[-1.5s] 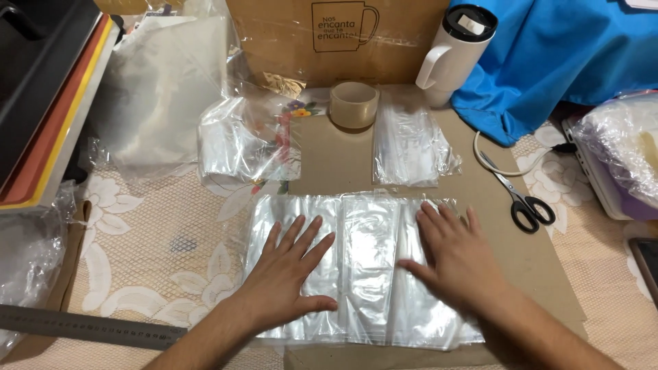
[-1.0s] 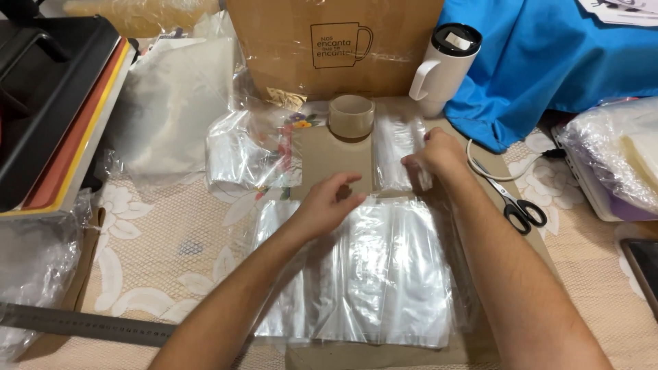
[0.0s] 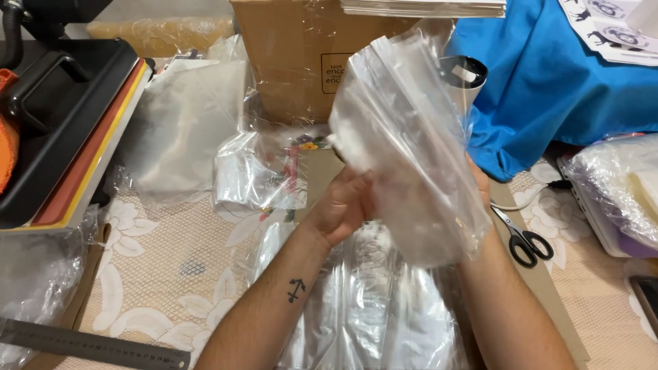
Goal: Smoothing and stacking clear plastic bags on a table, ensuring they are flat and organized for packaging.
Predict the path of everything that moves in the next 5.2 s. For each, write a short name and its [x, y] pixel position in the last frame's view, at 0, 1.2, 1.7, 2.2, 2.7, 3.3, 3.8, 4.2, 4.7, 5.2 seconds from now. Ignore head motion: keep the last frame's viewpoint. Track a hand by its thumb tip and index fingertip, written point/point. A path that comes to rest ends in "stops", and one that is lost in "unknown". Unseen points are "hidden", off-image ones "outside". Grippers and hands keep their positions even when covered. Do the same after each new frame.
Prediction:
bunch of clear plastic bags: [409, 152] [352, 207] [362, 276] [353, 289] [353, 295] [353, 299] stops
clear plastic bag: hidden hidden hidden hidden hidden [469, 177] [446, 184] stops
left hand: [373, 174]/[382, 149] [310, 182]/[307, 177] [296, 259]/[293, 250] [284, 279]/[283, 263] [280, 285]/[270, 268] [280, 291]/[270, 246] [280, 291]/[272, 244] [280, 289]/[270, 241] [257, 277]/[253, 237] [380, 331]/[378, 271]
right hand: [432, 157]/[417, 134] [405, 219]/[400, 209] [430, 261]/[424, 248] [425, 268]/[427, 235] [423, 279]/[436, 234] [496, 179]/[516, 167] [326, 337]/[334, 271] [384, 332]/[394, 270] [370, 343]/[389, 277] [366, 341]/[387, 277]

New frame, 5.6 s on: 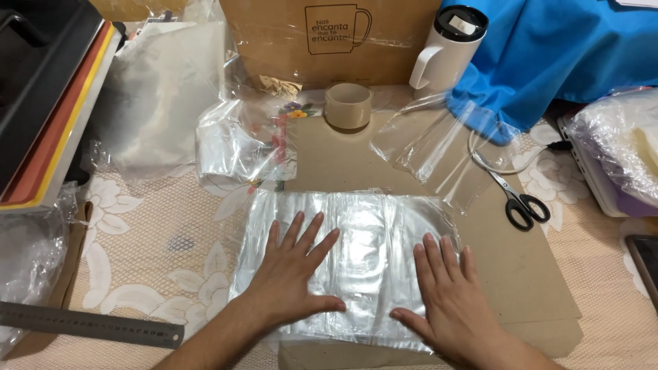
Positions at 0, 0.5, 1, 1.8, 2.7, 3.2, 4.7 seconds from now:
clear plastic bag: [442, 146] [447, 135] [441, 129] [375, 185] [348, 259] [351, 259] hidden
left hand: [347, 309]/[339, 230] [340, 276]/[330, 219] [336, 236]/[338, 184] [275, 163]/[287, 180] [331, 231]/[336, 199] [375, 267]/[360, 209] [319, 276]/[292, 201]
right hand: [392, 311]/[416, 245] [420, 170]/[428, 167] [441, 149]/[439, 143] [482, 162]/[484, 164] [411, 208]/[428, 178] [320, 253]/[334, 203] [286, 142]/[271, 131]

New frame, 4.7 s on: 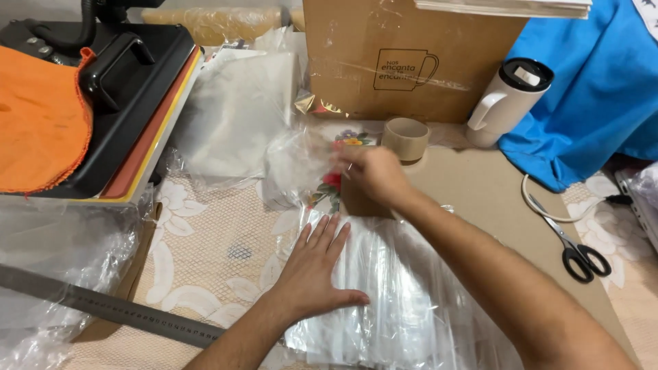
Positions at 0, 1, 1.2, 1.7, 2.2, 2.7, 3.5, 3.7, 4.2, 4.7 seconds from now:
clear plastic bag: [303, 164] [294, 112] [273, 134] [293, 175] [379, 139] [424, 143] [483, 151] [456, 169] [428, 158] [400, 157]
clear plastic bag: hidden [449, 91] [482, 88] [536, 162] [577, 220] stops
clear plastic bag: hidden hidden hidden hidden hidden hidden [285, 138] [304, 159] stops
left hand: [371, 300]/[348, 224] [248, 101]/[255, 94] [218, 112]/[223, 106] [295, 104]/[306, 111] [318, 146]/[325, 132] [345, 140]/[346, 150] [239, 156]/[233, 156] [279, 163]/[254, 142] [387, 169]/[397, 160] [359, 158]/[367, 148]
right hand: [344, 166]/[331, 155] [549, 30]/[528, 47] [571, 42]/[541, 65] [545, 68]/[577, 99] [404, 246]/[433, 136] [495, 128]/[477, 151] [552, 113]/[540, 115] [529, 124]/[519, 125] [427, 203]/[429, 180] [430, 233]/[427, 218]

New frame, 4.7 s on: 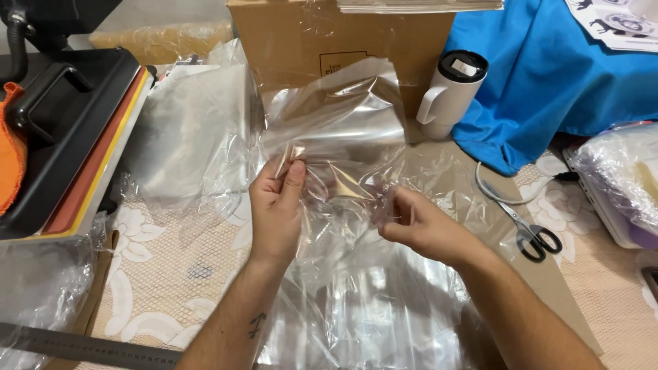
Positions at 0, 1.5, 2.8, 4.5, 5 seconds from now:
clear plastic bag: [334, 159] [361, 269] hidden hidden [373, 262]
clear plastic bag: [468, 195] [468, 195] [325, 181] [356, 152] [45, 195]
left hand: [295, 165]/[303, 154] [390, 264]/[392, 206] [250, 185]/[253, 159] [373, 200]/[336, 123] [51, 233]/[45, 195]
right hand: [379, 230]/[375, 215] [420, 238]/[398, 228] [409, 131]/[395, 133] [372, 169]/[361, 150] [395, 221]/[405, 207]

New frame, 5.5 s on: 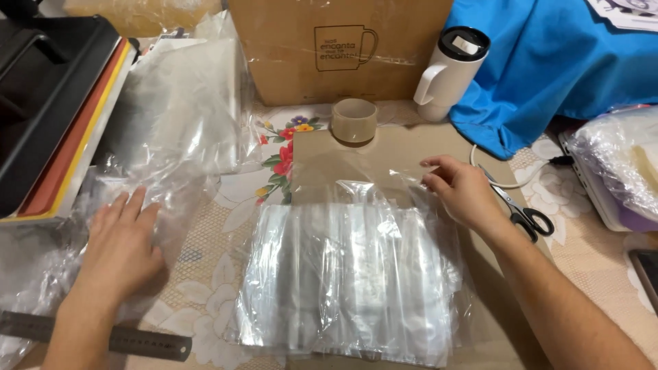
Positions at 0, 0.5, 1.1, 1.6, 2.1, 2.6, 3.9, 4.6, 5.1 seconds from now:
clear plastic bag: [365, 242] [365, 242] [365, 242] [386, 245] [369, 188] [351, 166] [381, 252] [395, 285] [453, 218]
clear plastic bag: [149, 200] [160, 205] [162, 193] stops
left hand: [151, 249]/[164, 203] [323, 252]/[338, 213] [173, 253]/[160, 197] [322, 221]/[332, 206] [233, 130]/[248, 143] [216, 121]/[225, 127] [284, 234]/[316, 181] [370, 196]/[396, 188] [365, 147]/[389, 135]
right hand: [425, 176]/[422, 167] [362, 245]/[354, 238] [445, 310]/[422, 239] [464, 202]/[472, 185] [517, 121]/[509, 147] [471, 159]/[456, 166] [454, 349]/[457, 291] unknown

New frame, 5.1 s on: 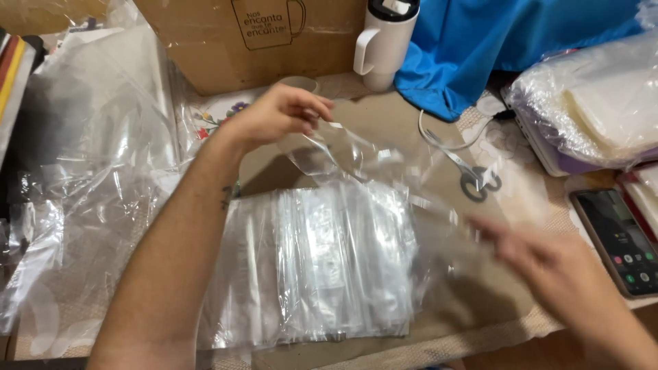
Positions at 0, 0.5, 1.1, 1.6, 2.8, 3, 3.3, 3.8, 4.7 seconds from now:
clear plastic bag: [401, 195] [258, 116] [279, 139] [279, 132] [300, 138] stops
roll of brown packing tape: [298, 88] [298, 88] [333, 60] [299, 101] [308, 93] stops
left hand: [306, 134]/[327, 119] [173, 164]/[177, 134] [283, 177]/[279, 156] [284, 169]/[277, 136] [285, 325]/[264, 230] [257, 332]/[240, 231] [237, 337]/[227, 232] [330, 302]/[314, 208] [251, 361]/[254, 247]
right hand: [489, 256]/[469, 223] [339, 71]/[349, 41] [348, 81]/[339, 68] [311, 115]/[301, 106] [374, 293]/[370, 220] [391, 294]/[386, 217] [406, 297]/[397, 213] [264, 303]/[265, 216] [401, 332]/[377, 231]

